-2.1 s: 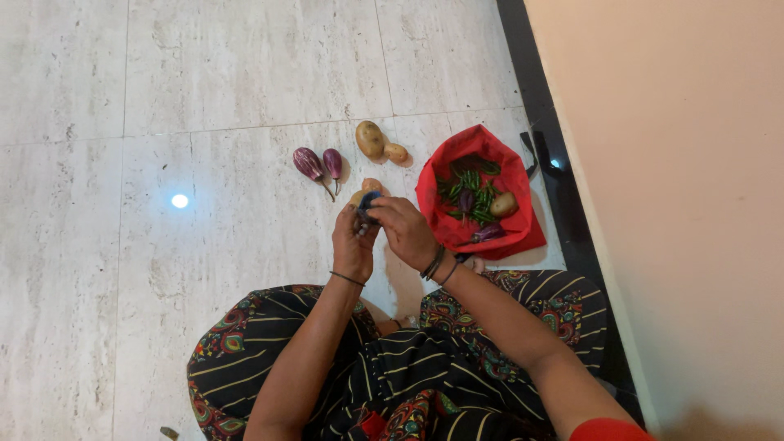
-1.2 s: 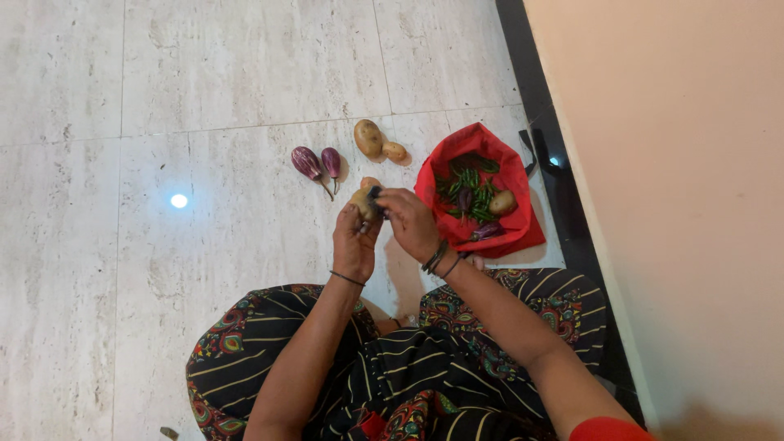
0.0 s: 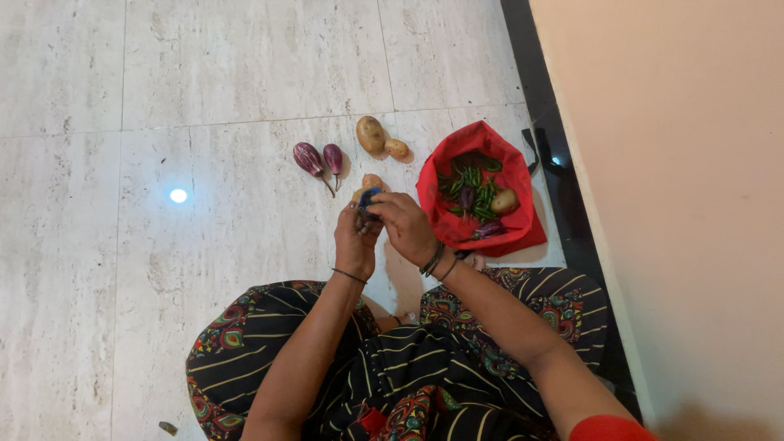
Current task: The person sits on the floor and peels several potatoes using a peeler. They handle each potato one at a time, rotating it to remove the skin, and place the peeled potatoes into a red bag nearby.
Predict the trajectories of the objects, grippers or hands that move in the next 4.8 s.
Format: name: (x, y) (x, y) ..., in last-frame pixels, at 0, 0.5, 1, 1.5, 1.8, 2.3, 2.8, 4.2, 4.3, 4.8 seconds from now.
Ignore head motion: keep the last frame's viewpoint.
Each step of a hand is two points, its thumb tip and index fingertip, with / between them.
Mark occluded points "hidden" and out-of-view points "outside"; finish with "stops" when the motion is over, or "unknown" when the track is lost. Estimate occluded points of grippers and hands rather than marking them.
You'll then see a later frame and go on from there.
brown potato: (364, 203) (361, 201) (361, 202) (360, 201) (390, 225) (372, 215) (366, 222) (359, 228) (356, 212) (371, 224)
small blue scrubbing pad: (369, 200) (369, 199) (369, 199) (369, 197) (377, 198) (377, 198) (359, 209) (355, 209) (364, 201) (366, 201)
left hand: (351, 203)/(365, 197) (348, 202)/(362, 201) (348, 204)/(363, 198) (344, 201)/(362, 196) (373, 210)/(392, 214) (346, 200)/(377, 209) (348, 204)/(374, 207) (341, 209)/(361, 205) (336, 208)/(360, 205) (359, 210)/(371, 210)
right hand: (384, 216)/(374, 207) (383, 214)/(374, 206) (384, 217)/(372, 208) (385, 217)/(372, 207) (397, 205)/(383, 196) (393, 203)/(383, 197) (382, 225)/(366, 220) (377, 230)/(360, 220) (384, 215)/(369, 205) (386, 218)/(371, 207)

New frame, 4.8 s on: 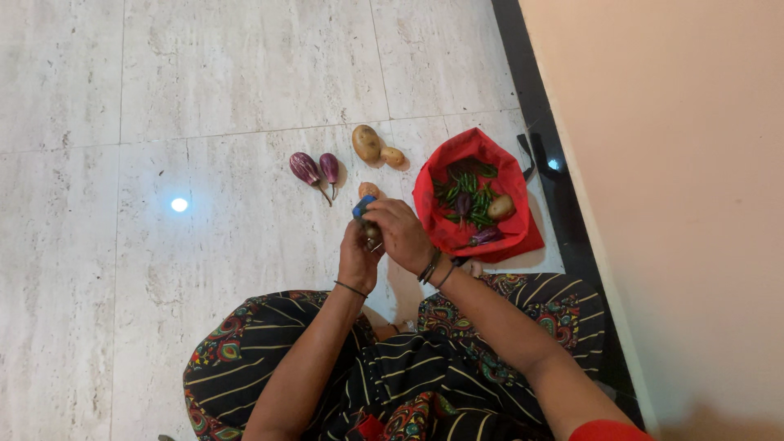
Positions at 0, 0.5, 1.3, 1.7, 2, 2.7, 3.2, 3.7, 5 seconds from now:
left hand: (358, 217)/(370, 216) (353, 221)/(372, 219) (360, 221)/(379, 230) (349, 224)/(364, 222) (355, 227)/(368, 220) (353, 223)/(356, 215) (352, 222)/(359, 212) stops
right hand: (384, 225)/(369, 214) (382, 231)/(366, 219) (388, 226)/(374, 217) (379, 240)/(364, 230) (391, 219)/(380, 207) (387, 224)/(374, 211) (388, 219)/(377, 205) (391, 217)/(379, 203) (382, 228)/(367, 217)

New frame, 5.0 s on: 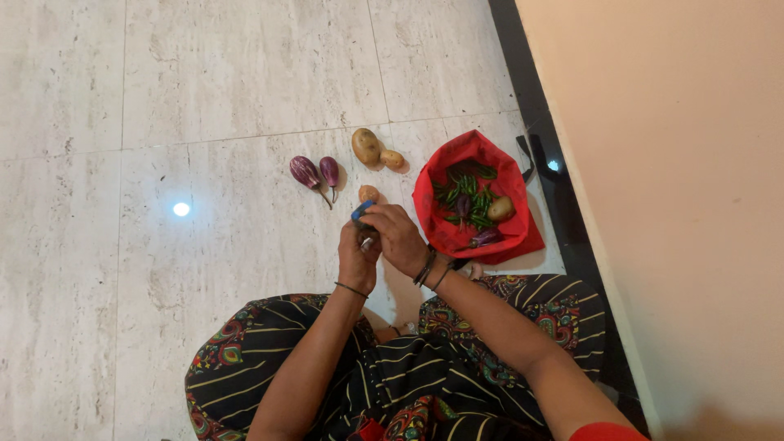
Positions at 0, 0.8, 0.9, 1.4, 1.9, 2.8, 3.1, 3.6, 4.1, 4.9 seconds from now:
brown potato: (366, 230) (379, 228) (371, 229) (358, 216) (361, 213) (369, 235) (369, 219) (368, 220) (376, 233) (365, 242)
small blue scrubbing pad: (363, 212) (374, 207) (362, 214) (368, 208) (372, 205) (362, 217) (380, 209) (378, 209) (363, 215) (357, 225)
left hand: (355, 220)/(365, 213) (363, 222)/(377, 219) (360, 220)/(374, 217) (337, 216)/(358, 211) (338, 214)/(359, 208) (358, 218)/(373, 214) (350, 215)/(361, 210) (349, 212)/(360, 214) (357, 218)/(379, 214) (336, 213)/(369, 221)
right hand: (382, 229)/(367, 218) (395, 215)/(379, 192) (387, 224)/(367, 207) (387, 217)/(372, 202) (390, 216)/(375, 200) (385, 228)/(368, 219) (394, 214)/(383, 200) (393, 218)/(380, 204) (387, 221)/(370, 212) (381, 238)/(365, 233)

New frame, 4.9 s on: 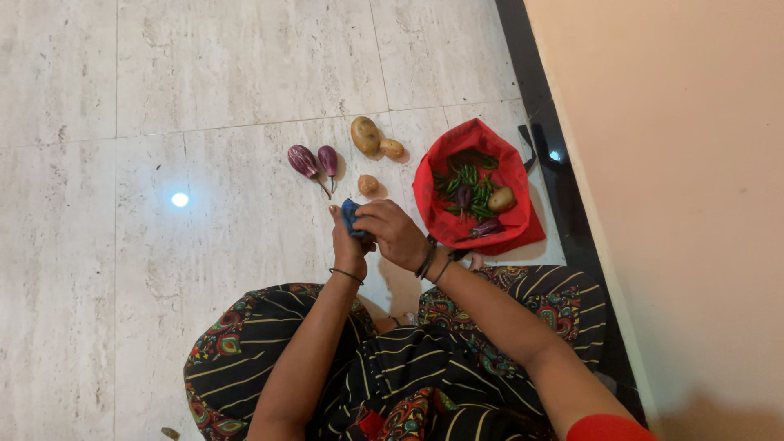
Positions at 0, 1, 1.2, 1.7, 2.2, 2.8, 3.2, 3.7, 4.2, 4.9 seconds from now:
small blue scrubbing pad: (352, 218) (351, 218) (367, 212) (365, 218) (359, 225) (368, 221) (349, 229) (357, 227) stops
left hand: (331, 206)/(364, 215) (332, 213)/(359, 210) (349, 214)/(369, 214) (337, 223)/(359, 218) (360, 226)/(374, 230) (358, 229)/(372, 228) (330, 225)/(358, 221) (340, 221)/(358, 221) (338, 221)/(353, 219) (350, 225)/(360, 229)
right hand: (376, 231)/(360, 226) (362, 236)/(356, 223) (377, 215)/(374, 209) (380, 229)/(373, 219) (375, 230)/(365, 219) (379, 219)/(373, 212) (366, 244)/(355, 234) (372, 235)/(364, 225) stops

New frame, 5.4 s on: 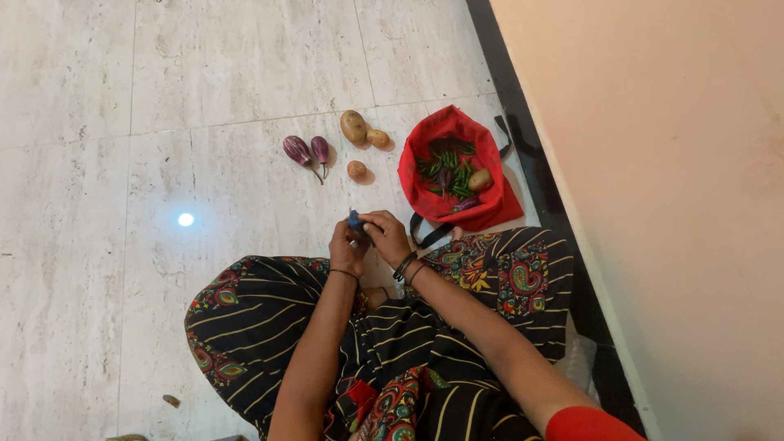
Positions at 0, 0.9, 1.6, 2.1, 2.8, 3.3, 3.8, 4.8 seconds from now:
brown potato: (355, 233) (355, 217) (358, 226) (356, 229) (370, 229) (352, 226) (348, 232) (345, 224)
left hand: (346, 221)/(352, 216) (346, 217)/(354, 212) (350, 214)/(356, 219) (344, 213)/(356, 213) (356, 215)/(371, 219) (337, 214)/(352, 217) (330, 215)/(350, 221) (333, 215)/(347, 211)
right hand: (368, 228)/(362, 218) (372, 221)/(369, 210) (368, 222)/(359, 210) (365, 227)/(357, 214) (375, 206)/(367, 202) (370, 218)/(363, 210) (356, 236)/(349, 222) (362, 228)/(356, 214)

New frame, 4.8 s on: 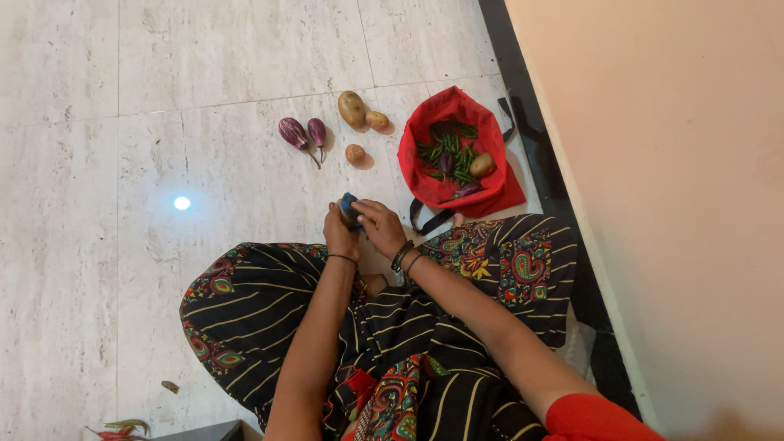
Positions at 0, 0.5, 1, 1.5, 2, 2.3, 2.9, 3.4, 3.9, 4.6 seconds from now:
brown potato: (344, 213) (352, 221) (339, 216) (344, 214) (354, 211) (364, 215) (352, 221) (353, 223) (354, 223) (343, 212)
small blue scrubbing pad: (349, 208) (352, 214) (353, 220) (354, 209) (364, 211) (365, 198) (349, 206) (345, 210) (347, 209) (353, 207)
left hand: (332, 205)/(346, 200) (337, 205)/(354, 206) (317, 208)/(336, 202) (327, 207)/(339, 203) (342, 201)/(349, 203) (354, 207)/(366, 211) (337, 205)/(354, 211) (335, 203)/(353, 205) (330, 205)/(356, 211) (322, 205)/(349, 209)
right hand: (361, 218)/(355, 203) (361, 214)/(357, 202) (361, 224)/(359, 210) (364, 216)/(360, 203) (369, 212)/(362, 207) (376, 205)/(371, 193) (367, 218)/(354, 205) (367, 220)/(350, 209) (367, 216)/(351, 207) (372, 215)/(356, 202)

